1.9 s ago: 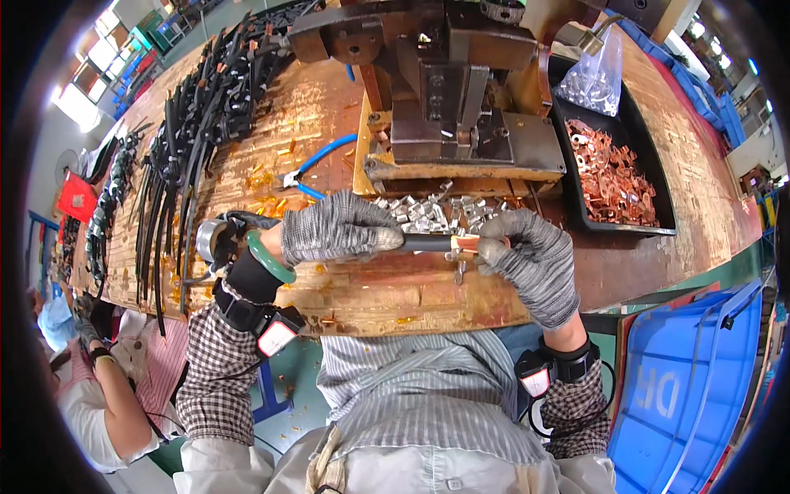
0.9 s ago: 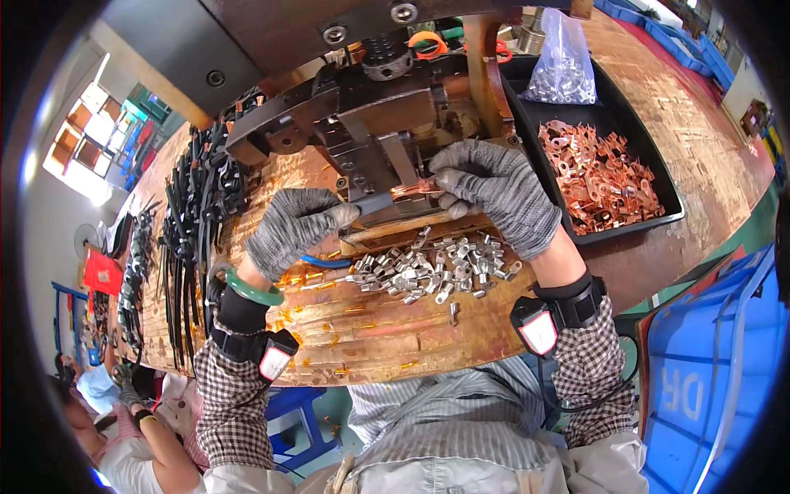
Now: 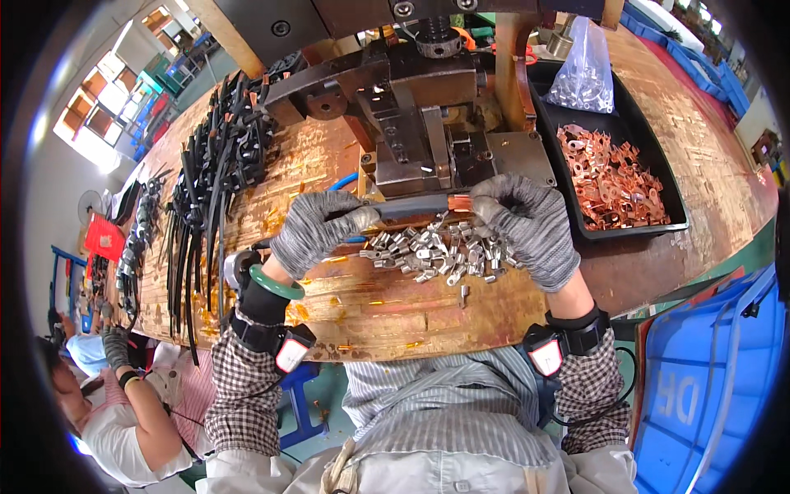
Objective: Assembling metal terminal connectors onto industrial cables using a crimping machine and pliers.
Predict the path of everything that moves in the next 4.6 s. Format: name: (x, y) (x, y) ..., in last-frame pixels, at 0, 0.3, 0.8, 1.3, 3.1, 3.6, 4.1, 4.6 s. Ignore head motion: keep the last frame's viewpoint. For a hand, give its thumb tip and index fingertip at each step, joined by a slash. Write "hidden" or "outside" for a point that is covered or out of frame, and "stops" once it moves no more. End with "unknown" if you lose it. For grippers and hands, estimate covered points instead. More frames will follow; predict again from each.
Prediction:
black cable with clamp assembly: (401, 207) (394, 192) (389, 180) (386, 186) (297, 233) (313, 210) (301, 200) (294, 207)
copper terminal connector: (463, 203) (449, 187) (449, 173) (449, 175) (452, 200) (451, 170) (449, 154) (435, 163)
left hand: (373, 227)/(370, 220) (365, 195)/(364, 197) (359, 186)/(351, 193) (355, 195)/(348, 202) (187, 268)/(169, 260) (190, 253)/(168, 248) (184, 240)/(161, 237) (187, 236)/(161, 237)
right hand: (481, 207)/(475, 199) (468, 189)/(463, 181) (475, 168)/(464, 158) (474, 169)/(460, 160) (475, 199)/(467, 187) (476, 162)/(464, 153) (463, 145)/(456, 138) (486, 139)/(480, 134)

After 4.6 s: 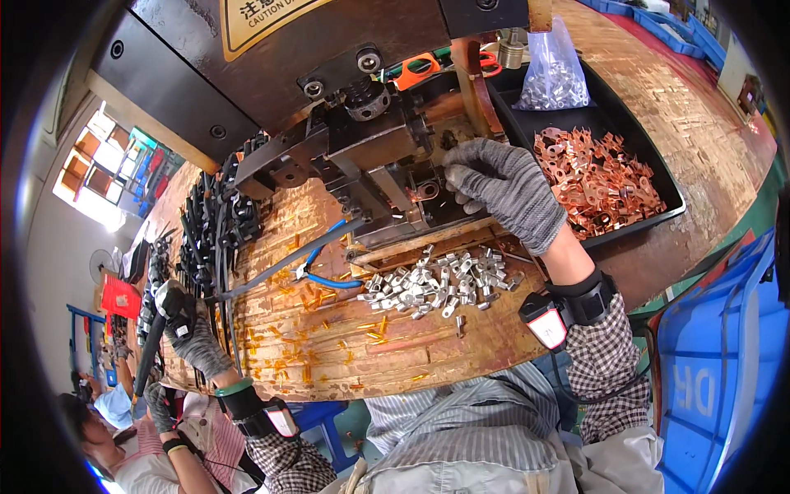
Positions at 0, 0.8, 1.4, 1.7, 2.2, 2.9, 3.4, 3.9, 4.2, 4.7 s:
black cable with clamp assembly: (294, 257) (284, 255) (321, 278) (344, 290) (311, 315) (323, 314) (318, 309) (324, 314) (315, 313) (269, 301)
copper terminal connector: (422, 193) (421, 198) (464, 232) (463, 280) (461, 301) (467, 300) (456, 299) (468, 311) (460, 301) (420, 288)
left hand: (198, 298)/(174, 300) (195, 313)/(178, 307) (231, 326)/(209, 318) (268, 336)/(244, 319) (429, 318)/(430, 289) (438, 318)/(443, 291) (426, 317)/(427, 288) (431, 321)/(432, 302) (426, 319)/(428, 290) (392, 315)/(404, 289)
right hand: (453, 173)/(448, 167) (517, 253)/(507, 248) (485, 260)/(453, 264) (483, 278)/(469, 281) (485, 299)/(475, 307) (486, 293)/(481, 303) (483, 287)/(476, 310) (491, 300)/(484, 314) (479, 294)/(475, 286) (428, 283)/(437, 270)

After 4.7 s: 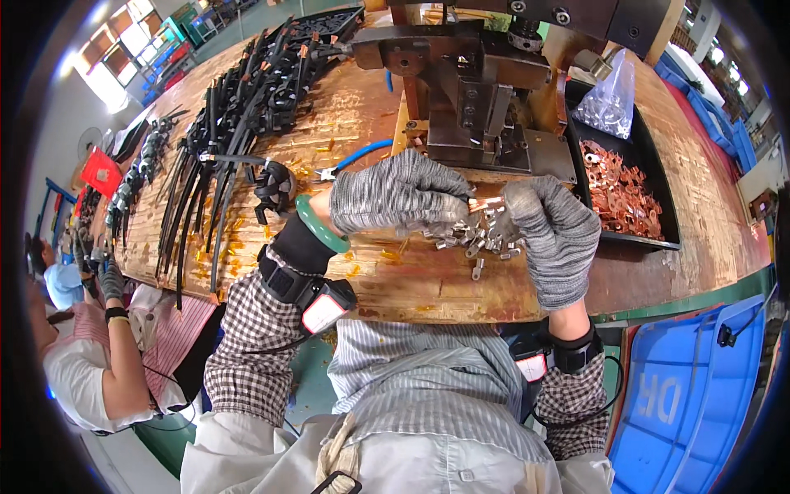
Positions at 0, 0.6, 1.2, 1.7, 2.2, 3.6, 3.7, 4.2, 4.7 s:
black cable with clamp assembly: (276, 198) (336, 242) (351, 236) (371, 277) stops
long hex key: (551, 213) (551, 213) (549, 217) (510, 270) (438, 349) (618, 76) (559, 43) outside outside
left hand: (457, 219)/(464, 205) (444, 290)/(444, 278) (435, 282)/(450, 260) (473, 314)/(473, 298) (421, 353)/(433, 331) (577, 44)/(596, 44) (583, 54)/(596, 51) (564, 69)/(550, 63) (550, 29)/(575, 10)
right hand: (510, 195)/(509, 192) (559, 243)/(560, 236) (555, 232)/(566, 236) (466, 323)/(474, 302) (460, 360)/(470, 341) (669, 85)/(651, 101) (624, 119)/(603, 129) (630, 22)/(619, 22) outside

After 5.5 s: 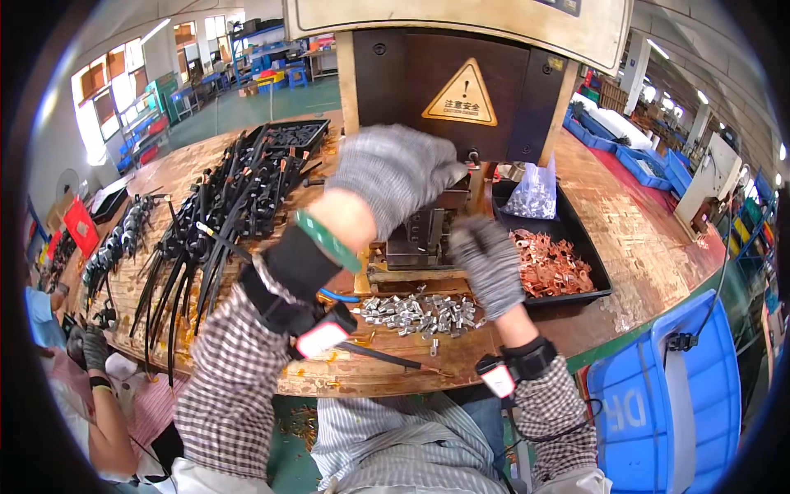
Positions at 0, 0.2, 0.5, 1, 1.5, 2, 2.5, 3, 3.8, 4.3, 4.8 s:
long hex key: (467, 156) (475, 167) (449, 103) (430, 111) (409, 121) (387, 132) hidden hidden (401, 168) (375, 133) hidden
left hand: (461, 171)/(440, 156) (464, 152)/(441, 122) (447, 128)/(436, 115) (537, 197)/(536, 189) (433, 222)/(464, 206) (368, 135)/(360, 109) (468, 101)/(452, 81) (533, 215)/(530, 203) (347, 178)/(368, 156) (430, 128)/(415, 116) (531, 154)/(526, 142)
right hand: (456, 233)/(459, 225) (472, 166)/(489, 154) (459, 157)/(476, 153) (586, 150)/(592, 134) (485, 245)/(491, 234) (434, 164)/(450, 151) (491, 145)/(498, 146) (550, 180)/(553, 176) (439, 185)/(434, 161) (443, 163)/(458, 152) (555, 121)/(556, 95)

